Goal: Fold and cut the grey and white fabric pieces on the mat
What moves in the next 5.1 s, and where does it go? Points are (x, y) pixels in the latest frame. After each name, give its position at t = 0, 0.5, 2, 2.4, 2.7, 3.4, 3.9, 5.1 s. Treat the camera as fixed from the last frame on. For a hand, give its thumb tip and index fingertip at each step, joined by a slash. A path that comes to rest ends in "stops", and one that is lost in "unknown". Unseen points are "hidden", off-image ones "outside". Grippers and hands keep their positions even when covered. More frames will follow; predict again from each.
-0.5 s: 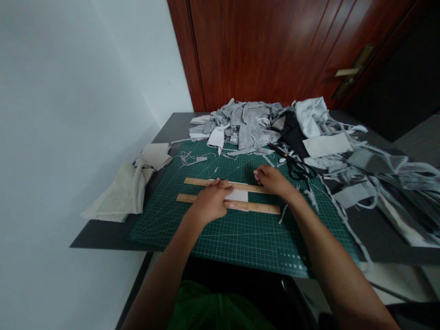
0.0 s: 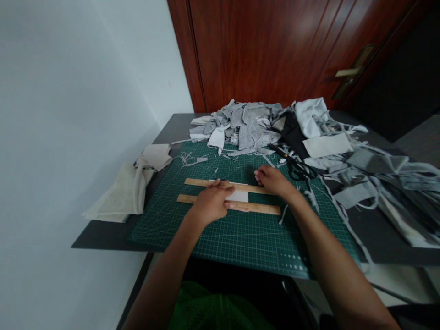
pink tailor's chalk: (256, 172) (255, 173) (248, 180) (248, 181) (248, 181) (247, 182) (247, 183) (252, 168)
right hand: (255, 173)/(258, 180) (255, 173)/(257, 179) (248, 179)/(247, 183) (248, 179)/(247, 184) (248, 180)/(247, 186) (248, 181)/(246, 187) (249, 181)/(246, 187) (251, 161)/(252, 168)

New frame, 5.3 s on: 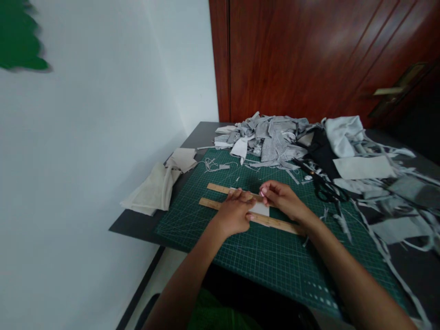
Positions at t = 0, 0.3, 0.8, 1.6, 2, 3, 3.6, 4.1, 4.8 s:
pink tailor's chalk: (263, 193) (258, 200) (257, 200) (219, 255) (187, 301) (233, 186) stops
right hand: (261, 188)/(262, 193) (256, 196)/(258, 202) (255, 199)/(251, 202) unknown

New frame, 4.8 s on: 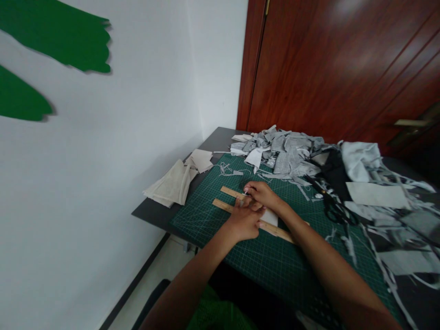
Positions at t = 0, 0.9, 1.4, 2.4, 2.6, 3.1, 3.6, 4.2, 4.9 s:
pink tailor's chalk: (246, 192) (251, 186) (260, 203) (275, 232) (275, 230) (242, 204) stops
left hand: (261, 225)/(267, 213) (258, 224)/(265, 214) (258, 224)/(266, 210) (281, 259)/(263, 224) (281, 258)/(263, 223) (280, 257)/(263, 224) stops
right hand: (246, 189)/(244, 194) (252, 177)/(250, 187) (262, 224)/(260, 227) (268, 231)/(271, 233) (270, 230)/(272, 233) (240, 203)/(240, 204) (241, 205)/(239, 212) stops

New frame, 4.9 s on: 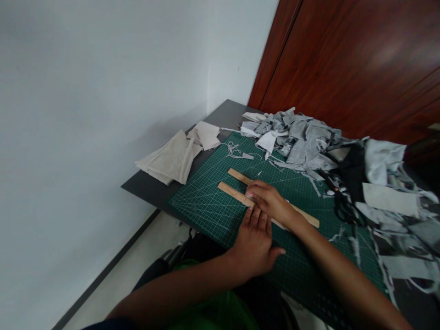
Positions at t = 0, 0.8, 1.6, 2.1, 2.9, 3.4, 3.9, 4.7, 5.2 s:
pink tailor's chalk: (250, 195) (249, 196) (279, 175) hidden hidden hidden hidden hidden hidden
left hand: (286, 251)/(269, 217) (286, 251)/(268, 217) (284, 248)/(268, 212) (283, 246)/(267, 211) (284, 234)/(269, 214) (269, 209)/(267, 213) (269, 209)/(273, 197) stops
right hand: (252, 195)/(247, 201) (254, 197)/(247, 202) (284, 170)/(280, 173) (289, 194)/(291, 191) (285, 206)/(284, 202) (288, 206)/(292, 206) (288, 210)/(292, 206) (291, 213)/(293, 207) (293, 213)/(295, 208)

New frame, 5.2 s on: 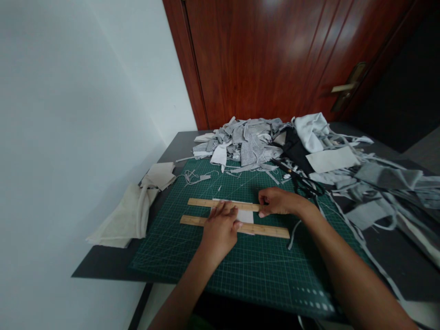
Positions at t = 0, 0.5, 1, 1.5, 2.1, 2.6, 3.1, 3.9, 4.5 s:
pink tailor's chalk: hidden hidden hidden hidden (269, 187) (249, 187) (250, 186) (227, 187) (213, 196)
right hand: (262, 216)/(263, 209) (262, 216)/(263, 209) (262, 216)/(264, 209) (274, 219)/(269, 206) (268, 188)/(272, 190) (245, 184)/(248, 182) (246, 185)/(251, 181) (225, 188)/(226, 187) (215, 195)/(211, 197)

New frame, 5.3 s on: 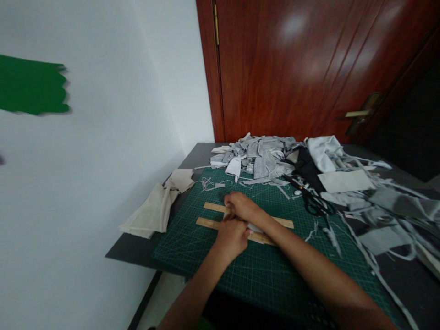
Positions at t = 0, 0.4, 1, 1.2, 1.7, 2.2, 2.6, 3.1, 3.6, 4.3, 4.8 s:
wooden ruler: (247, 214) (247, 214) (247, 214) (247, 214) (247, 214) (247, 214) (247, 214) (247, 213) (248, 209) (248, 197) (245, 204)
wooden ruler: (245, 234) (245, 234) (245, 234) (245, 234) (245, 234) (245, 234) (245, 234) (245, 234) (245, 233) (246, 244) (246, 249)
white rectangular fabric piece: (252, 226) (252, 226) (252, 226) (252, 226) (252, 226) (252, 226) (252, 226) (252, 226) (252, 226) (252, 226) (236, 222)
pink tailor's chalk: (228, 204) (234, 205) (247, 208) (253, 208) (257, 203) (261, 198) (254, 189) hidden hidden hidden hidden
left hand: (250, 231)/(249, 229) (250, 231)/(251, 226) (250, 231)/(251, 222) (250, 231)/(251, 222) (249, 230)/(251, 221) (249, 230)/(251, 221) (262, 244)/(257, 236) (257, 241)/(257, 224) (247, 240)/(250, 232) (263, 252)/(254, 231) (259, 244)/(245, 224)
right hand: (231, 206)/(227, 209) (236, 207)/(234, 210) (250, 209)/(246, 211) (256, 209)/(252, 211) (263, 208)/(258, 210) (263, 198)/(259, 198) (254, 188)/(252, 189) (243, 211)/(247, 204) (250, 212)/(252, 208) (251, 199)/(253, 201) (244, 203)/(248, 208)

